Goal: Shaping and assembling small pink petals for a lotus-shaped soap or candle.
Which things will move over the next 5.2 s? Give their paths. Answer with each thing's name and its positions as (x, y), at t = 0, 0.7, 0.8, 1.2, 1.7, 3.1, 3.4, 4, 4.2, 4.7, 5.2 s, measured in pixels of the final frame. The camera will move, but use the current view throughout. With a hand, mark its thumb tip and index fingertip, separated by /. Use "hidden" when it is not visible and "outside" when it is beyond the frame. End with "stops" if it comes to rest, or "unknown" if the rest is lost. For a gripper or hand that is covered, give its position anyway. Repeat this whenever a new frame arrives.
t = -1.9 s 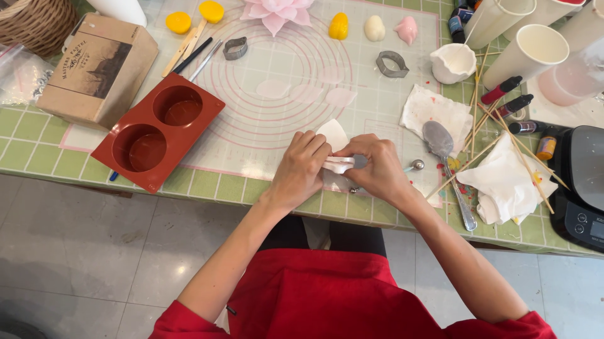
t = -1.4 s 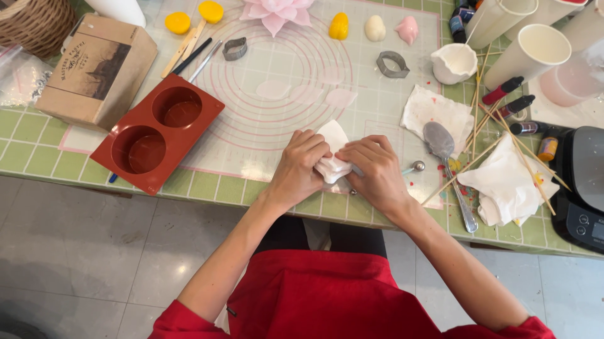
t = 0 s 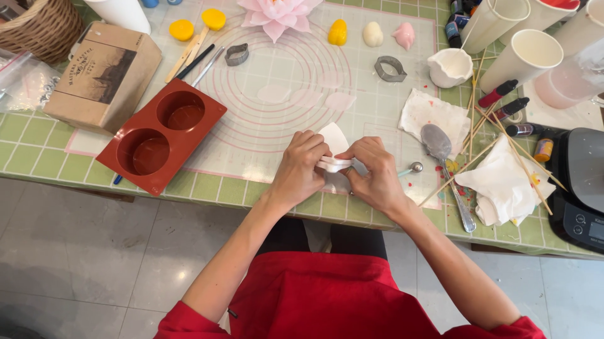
thin pink petal: hidden hidden hidden hidden hidden (373, 178) (411, 195) (438, 191) (476, 196) (428, 179) (419, 184)
teal-handled metal ball tool: (404, 172) (404, 172) (404, 172) (404, 172) (404, 172) (404, 172) (404, 172) (408, 168) (396, 159) (431, 184) (414, 183)
left hand: (319, 166)/(323, 160) (319, 168)/(324, 164) (321, 171)/(326, 164) (330, 212)/(328, 183) (325, 187)/(322, 177) (373, 175)/(376, 154) (419, 181)/(410, 172) (384, 173)/(379, 170) (373, 161)/(367, 165) (397, 191)/(390, 186) (387, 192)/(376, 196)
right hand: (349, 171)/(345, 157) (346, 173)/(341, 161) (343, 173)/(341, 161) (350, 203)/(341, 182) (379, 171)/(371, 164) (389, 192)/(365, 170) (435, 164)/(396, 149) (470, 170)/(439, 144) (496, 176)/(472, 145) (460, 151)/(414, 126) (453, 155)/(403, 136)

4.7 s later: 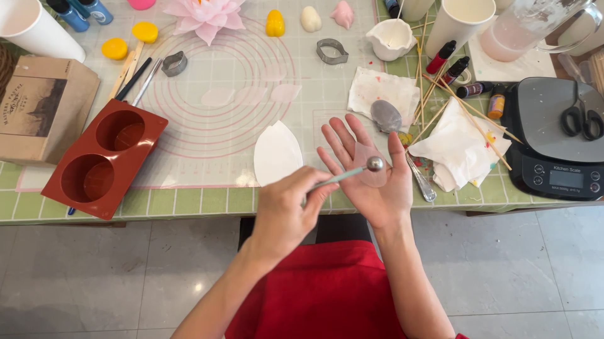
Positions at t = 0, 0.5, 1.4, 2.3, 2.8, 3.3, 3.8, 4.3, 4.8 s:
thin pink petal: (370, 166) (365, 171) (357, 174) (346, 181) (352, 177) (360, 177) (370, 170) (377, 161) (377, 162)
teal-handled metal ball tool: (340, 177) (334, 176) (297, 157) (324, 157) (335, 150) (345, 147) (361, 134) (370, 127) (374, 133)
left hand: (335, 184)/(328, 179) (331, 185)/(321, 191) (323, 170)/(318, 166) (336, 171)/(339, 172) (344, 168)/(344, 166) (355, 167)/(352, 166) (368, 156)/(366, 154) (373, 145)/(370, 151) (377, 150)/(371, 156)
right hand: (394, 132)/(348, 114) (392, 138)/(343, 126) (395, 139)/(337, 129) (355, 173)/(354, 170) (361, 168)/(355, 167) (368, 170)/(364, 167) (380, 162)/(377, 158) (383, 153)/(379, 150) (384, 155)/(382, 152)

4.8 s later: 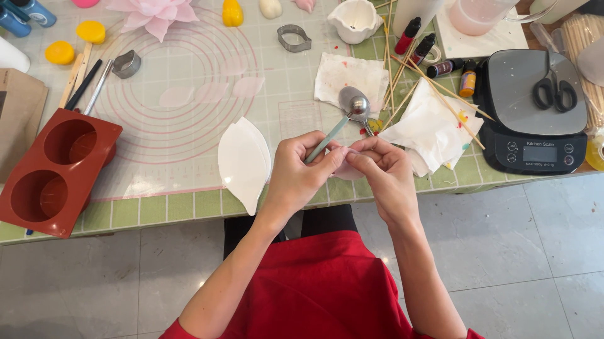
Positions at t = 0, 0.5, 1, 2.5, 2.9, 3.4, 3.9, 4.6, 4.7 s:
teal-handled metal ball tool: (327, 139) (324, 141) (322, 142) (319, 142) (320, 149) (320, 152) (314, 148) (314, 135) (315, 136)
left hand: (342, 151)/(338, 157) (339, 151)/(337, 157) (337, 154)/(335, 160) (332, 153)/(331, 159) (335, 155)/(328, 166) (334, 158)/(329, 168) (331, 154)/(332, 158) (328, 146)/(324, 152) (328, 144)/(324, 151)
right hand: (353, 154)/(351, 151) (351, 154)/(347, 153) (348, 157)/(345, 152) (350, 159)/(343, 152) (350, 155)/(346, 151) (350, 156)/(347, 153) (359, 151)/(351, 133) (353, 149)/(343, 146) (347, 152)/(336, 148)

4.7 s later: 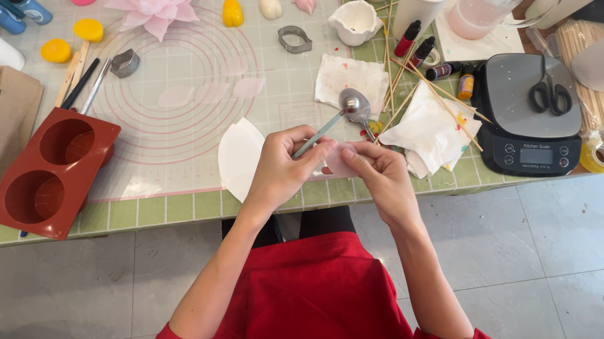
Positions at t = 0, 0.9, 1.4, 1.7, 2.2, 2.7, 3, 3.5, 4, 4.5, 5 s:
thin pink petal: (341, 160) (417, 139) (455, 131) (456, 168) (438, 173) (404, 172) (406, 164) (369, 155) stops
teal-handled metal ball tool: (317, 137) (332, 184) (365, 210) (413, 212) (421, 224) (406, 223) (401, 219) (377, 215) stops
wooden skewer: (394, 114) (394, 114) (394, 114) (394, 114) (363, 99) (329, 82) (329, 168) (279, 141) (285, 149) (286, 144) (288, 143)
left hand: (330, 145)/(326, 152) (320, 183)/(337, 196) (355, 214)/(349, 220) (398, 210)/(388, 211) (375, 146)/(373, 149) (374, 163)/(377, 149) (313, 175)/(337, 155) (251, 133)/(278, 147) (273, 148)/(282, 147) (270, 141)/(282, 143) (271, 139)/(283, 142)
right hand: (348, 153)/(337, 149) (420, 132)/(412, 126) (461, 128)/(452, 125) (471, 161)/(464, 154) (453, 169)/(440, 163) (421, 172)/(409, 159) (421, 162)/(407, 152) (377, 159)/(369, 142) (376, 151)/(363, 141) stops

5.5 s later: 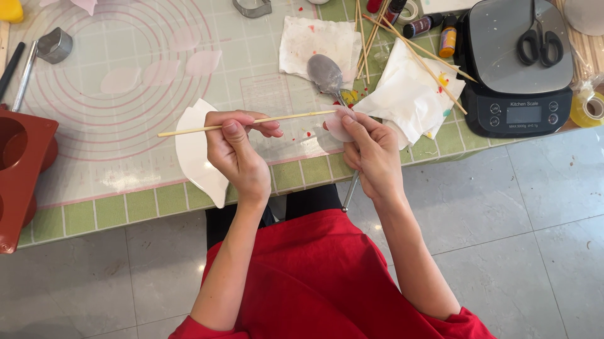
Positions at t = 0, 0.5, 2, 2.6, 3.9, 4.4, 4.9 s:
thin pink petal: (339, 124) (340, 122) (347, 119) (491, 82) outside outside outside
teal-handled metal ball tool: (352, 187) (352, 186) (355, 186) (429, 164) (160, 192) (130, 208) (96, 225)
wooden skewer: (248, 122) (251, 127) (251, 112) (422, 51) hidden hidden hidden
left hand: (229, 120)/(245, 120) (232, 126)/(247, 124) (220, 114)/(240, 113) (399, 104)/(402, 97) (162, 210)/(176, 203) unknown
right hand: (350, 120)/(335, 115) (353, 118)/(337, 113) (359, 117)/(344, 109) (496, 84)/(472, 84) outside outside outside

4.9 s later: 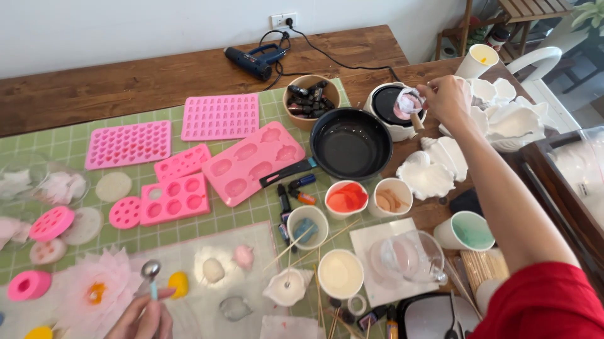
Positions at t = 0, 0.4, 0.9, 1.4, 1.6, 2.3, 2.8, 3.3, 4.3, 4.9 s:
thin pink petal: (410, 101) (426, 114) hidden hidden hidden hidden hidden hidden hidden hidden
teal-handled metal ball tool: (154, 291) (169, 309) outside outside outside outside outside outside (40, 328) (40, 328)
left hand: (156, 310)/(168, 294) (187, 288)/(187, 281) outside outside outside outside outside (61, 337)/(35, 335) (69, 306)/(60, 302) (194, 198)/(202, 193)
right hand: (420, 89)/(426, 92) (314, 208)/(318, 202) (217, 255)/(154, 237) (183, 335)/(169, 288) outside/(163, 333) (221, 284)/(214, 289) outside/(148, 318) (136, 293)/(141, 298) (87, 296)/(105, 292) (265, 253)/(264, 250)

